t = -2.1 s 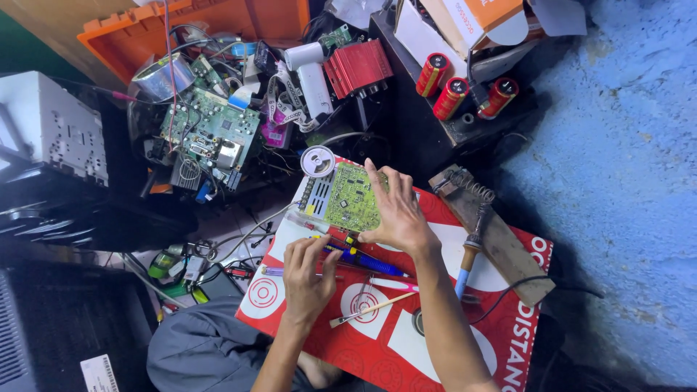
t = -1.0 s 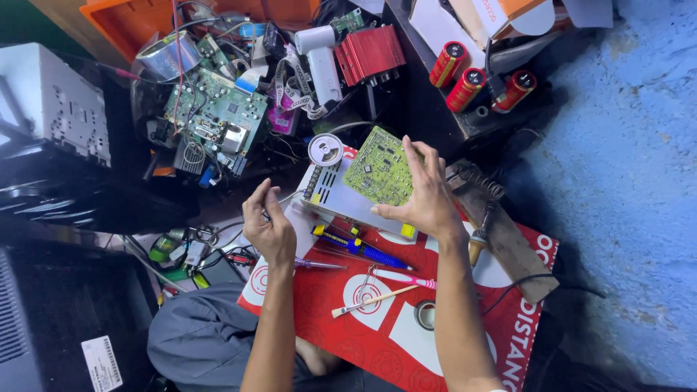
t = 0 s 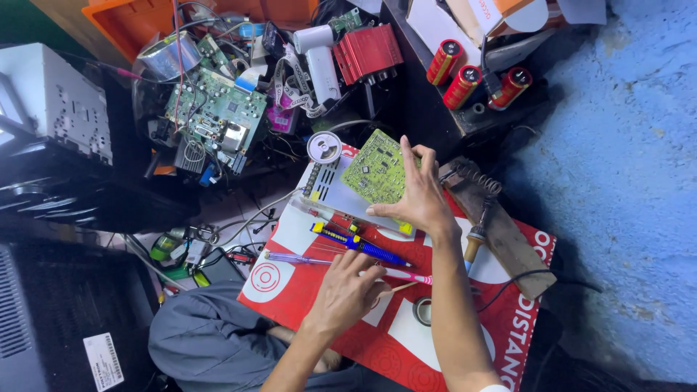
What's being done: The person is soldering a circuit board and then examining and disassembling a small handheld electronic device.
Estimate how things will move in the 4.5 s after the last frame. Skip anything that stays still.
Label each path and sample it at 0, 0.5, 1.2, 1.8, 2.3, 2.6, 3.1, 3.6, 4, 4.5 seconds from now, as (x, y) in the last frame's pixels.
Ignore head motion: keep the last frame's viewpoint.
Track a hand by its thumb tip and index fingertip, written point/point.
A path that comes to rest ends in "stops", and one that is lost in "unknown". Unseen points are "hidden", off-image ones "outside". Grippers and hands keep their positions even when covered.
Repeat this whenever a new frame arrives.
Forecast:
green and tan circuit board: (379, 169) (376, 181) (381, 187) (383, 186) (384, 187) (385, 188) (386, 187) (389, 178) (388, 167) (399, 151)
pink and white toothbrush: (405, 275) (406, 267) (388, 264) (346, 219) (338, 209) (340, 209) (344, 204) (353, 217) (371, 233) (338, 217)
left hand: (388, 283)/(381, 274) (384, 270)/(393, 259) (352, 271)/(368, 263) (325, 248)/(323, 237) (316, 240)/(324, 245) (320, 239)/(328, 245) (331, 230)/(340, 240) (335, 247)/(341, 248) (344, 257)/(350, 256) (316, 244)/(319, 241)
right hand: (367, 213)/(404, 136) (378, 186)/(411, 136) (387, 190)/(401, 153) (405, 176)/(399, 153) (409, 176)/(399, 155) (411, 174)/(399, 156) (412, 171)/(398, 155) (423, 170)/(412, 151) (422, 165)/(416, 147) (432, 157)/(431, 139)

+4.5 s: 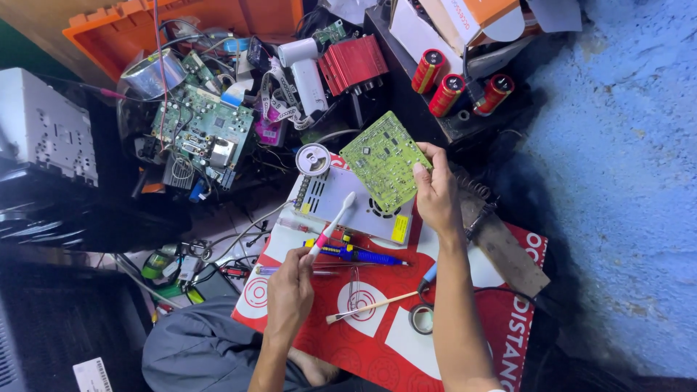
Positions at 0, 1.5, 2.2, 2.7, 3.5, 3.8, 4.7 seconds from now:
green and tan circuit board: (387, 161) (402, 150) (404, 149) (403, 151) (388, 174) (375, 193) (377, 191)
pink and white toothbrush: (329, 229) (335, 202) (359, 218) (361, 233) (324, 230) (341, 228) (335, 224)
left hand: (308, 257)/(311, 254) (326, 226)/(324, 227) (343, 243)/(339, 243) (338, 249)/(336, 255) (305, 247)/(303, 238) (325, 236)/(324, 226) (326, 176)/(319, 136)
right hand: (420, 167)/(418, 149) (433, 160)/(433, 144) (435, 162)/(436, 144) (432, 166)/(433, 145) (409, 189)/(399, 175) (387, 217)/(378, 205) (367, 226)/(368, 223)

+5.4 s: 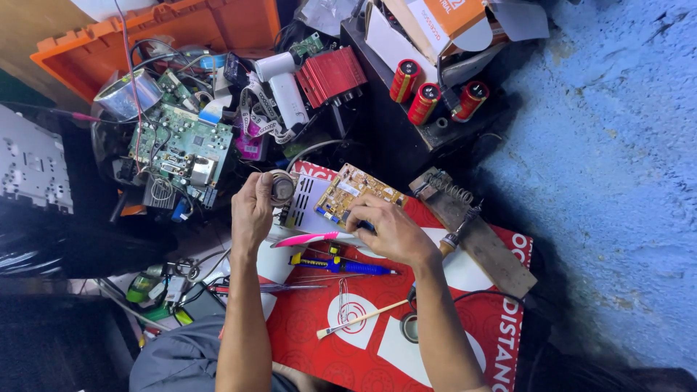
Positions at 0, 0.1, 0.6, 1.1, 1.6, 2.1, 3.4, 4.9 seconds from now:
pink and white toothbrush: (318, 237) (318, 237) (318, 237) (347, 238) (352, 259) (334, 261) stops
small round solder spool: (279, 188) (278, 194) (297, 212) stops
white handheld blower fan: (283, 88) (283, 88) (283, 88) (283, 88) (283, 88) (283, 88) (283, 88) (326, 48)
white printed lanyard: (259, 111) (259, 111) (259, 111) (259, 111) (259, 111) (259, 111) (259, 111) (270, 96)
left hand: (267, 174)/(279, 185) (267, 179)/(277, 192) (290, 190)/(291, 195) (349, 242)/(344, 232) (353, 265)/(351, 256) (316, 183)/(306, 172) (293, 162)/(287, 157) (262, 119)/(250, 96)
right hand: (358, 232)/(355, 233) (358, 232)/(356, 233) (370, 217)/(364, 221) (374, 215)/(363, 212) (368, 226)/(362, 220) (366, 229)/(365, 216) (321, 159)/(322, 149) (302, 55)/(313, 41)

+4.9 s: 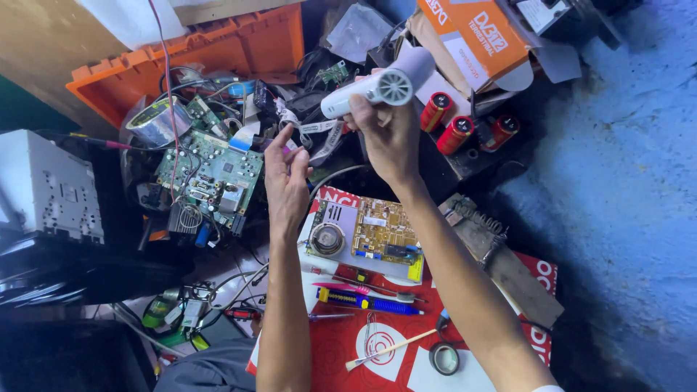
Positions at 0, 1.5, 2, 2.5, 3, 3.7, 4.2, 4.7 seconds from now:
white handheld blower fan: (378, 89) (389, 235) (427, 222) (408, 215) (392, 214) (435, 243) (405, 251) (411, 248)
white printed lanyard: (313, 131) (347, 198) (370, 220) (299, 133) (297, 120) (298, 135) stops
left hand: (300, 152)/(287, 128) (347, 174)/(353, 169) (373, 236)/(380, 236) (305, 131)/(296, 127) (299, 119)/(282, 106) (401, 258)/(393, 236) (352, 239)/(351, 226) (387, 253)/(375, 222)
right hand: (354, 96)/(362, 81) (403, 238)/(383, 221) (445, 217)/(410, 209) (418, 207)/(381, 195) (395, 200)/(385, 204) (455, 224)/(422, 229) (396, 243)/(399, 216) (417, 226)/(403, 216)

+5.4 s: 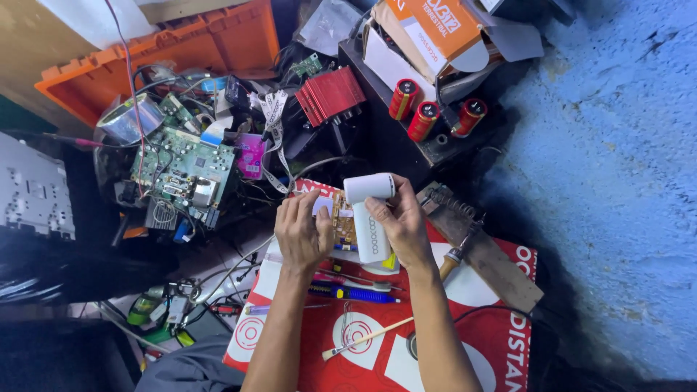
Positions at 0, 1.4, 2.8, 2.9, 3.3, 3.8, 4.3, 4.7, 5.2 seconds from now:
white handheld blower fan: (369, 215) (385, 223) (371, 328) (372, 325) (385, 315) (394, 296) (392, 272) (388, 222) (399, 207)
thin wooden paintbrush: (368, 336) (368, 336) (368, 336) (368, 336) (373, 337) (385, 333) (371, 337) stops
left hand: (323, 209)/(320, 191) (286, 216)/(288, 212) (296, 312)/(295, 309) (294, 317)/(296, 312) (362, 350)/(354, 333) (353, 335)/(343, 318) (351, 319)/(351, 302) (330, 249)/(322, 242) (369, 253)/(376, 231)
right hand: (368, 201)/(377, 183) (408, 186)/(380, 175) (351, 324)/(345, 296) (356, 320)/(349, 293) (370, 302)/(360, 276) (386, 280)/(371, 252) (388, 246)/(373, 222) (396, 188)/(379, 168) (402, 181)/(384, 161)

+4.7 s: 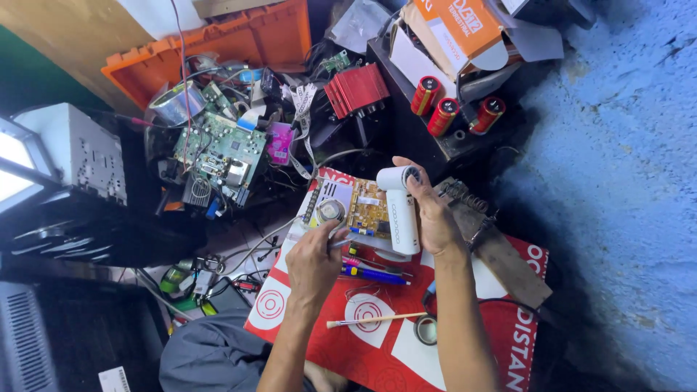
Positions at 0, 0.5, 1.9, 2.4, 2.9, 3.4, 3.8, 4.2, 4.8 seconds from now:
green and tan circuit board: (380, 211) (380, 211) (378, 208) (378, 208) (378, 207) (366, 188) (325, 163) (308, 133) (299, 109)
white handheld blower fan: (401, 207) (412, 195) (407, 208) (406, 204) (407, 202) (416, 191) (379, 193) (350, 156) (345, 151)
left hand: (346, 231)/(339, 223) (382, 239)/(390, 219) (374, 243)/(380, 215) (378, 235)/(380, 217) (385, 232)/(391, 221) (368, 219)/(377, 207) (323, 190)/(333, 177) (306, 158)/(310, 143) (308, 133)/(306, 118)
right hand: (410, 175)/(396, 157) (416, 170)/(402, 152) (392, 188)/(382, 178) (398, 180)/(383, 172) (401, 183)/(387, 171) (391, 198)/(410, 150) (360, 183)/(357, 159) (336, 136)/(336, 133) (330, 128)/(331, 126)

